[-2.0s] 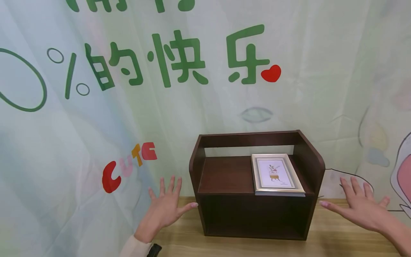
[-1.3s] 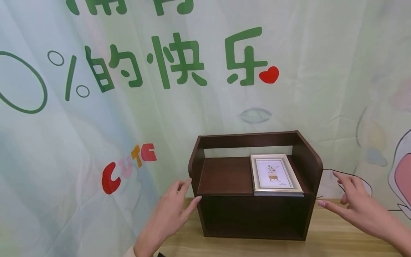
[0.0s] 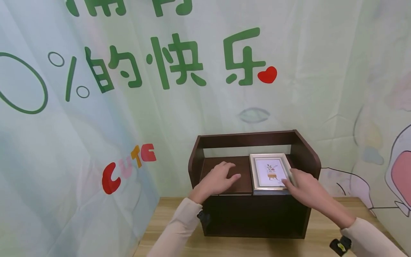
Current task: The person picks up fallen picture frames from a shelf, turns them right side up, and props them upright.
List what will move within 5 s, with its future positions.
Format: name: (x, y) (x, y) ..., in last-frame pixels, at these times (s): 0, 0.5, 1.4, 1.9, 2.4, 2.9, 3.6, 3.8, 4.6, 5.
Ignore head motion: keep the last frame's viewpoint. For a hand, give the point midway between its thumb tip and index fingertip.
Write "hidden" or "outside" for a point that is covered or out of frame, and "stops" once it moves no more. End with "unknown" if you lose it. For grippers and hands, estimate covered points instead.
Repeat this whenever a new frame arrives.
silver picture frame with plant print: (272, 173) (272, 173) (272, 172) (271, 171) (268, 168) (265, 164) (262, 158) (262, 158) (266, 160) (266, 160)
left hand: (229, 170) (238, 163) (245, 166) (244, 167) (242, 157) (237, 151) (235, 149) (235, 149) (237, 154) (236, 157)
right hand: (276, 176) (278, 172) (279, 175) (279, 175) (277, 171) (275, 167) (274, 162) (275, 162) (278, 166) (278, 166)

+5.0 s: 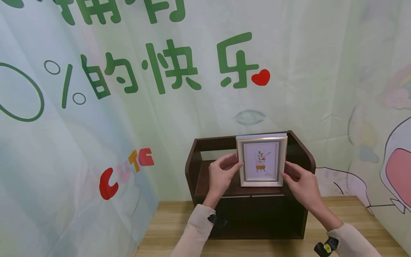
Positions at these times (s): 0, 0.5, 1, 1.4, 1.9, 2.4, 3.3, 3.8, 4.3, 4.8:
left hand: (232, 158) (232, 162) (231, 157) (234, 154) (238, 152) (241, 151) (238, 145) (249, 150) (250, 150) (262, 150)
right hand: (273, 167) (272, 168) (269, 172) (263, 177) (254, 181) (247, 183) (247, 182) (250, 179) (252, 171) (267, 171)

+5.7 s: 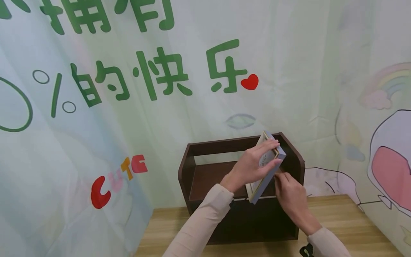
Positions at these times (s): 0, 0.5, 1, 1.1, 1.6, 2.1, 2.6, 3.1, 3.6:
silver picture frame with plant print: (265, 167) (263, 166) (263, 165) (263, 166) (263, 165) (261, 165) (254, 163) (250, 161) (251, 161)
left hand: (270, 153) (251, 140) (245, 145) (245, 146) (248, 148) (238, 151) (227, 158) (222, 161) (221, 161)
right hand: (267, 176) (266, 177) (260, 181) (258, 181) (257, 182) (266, 175) (267, 164) (263, 159) (263, 162)

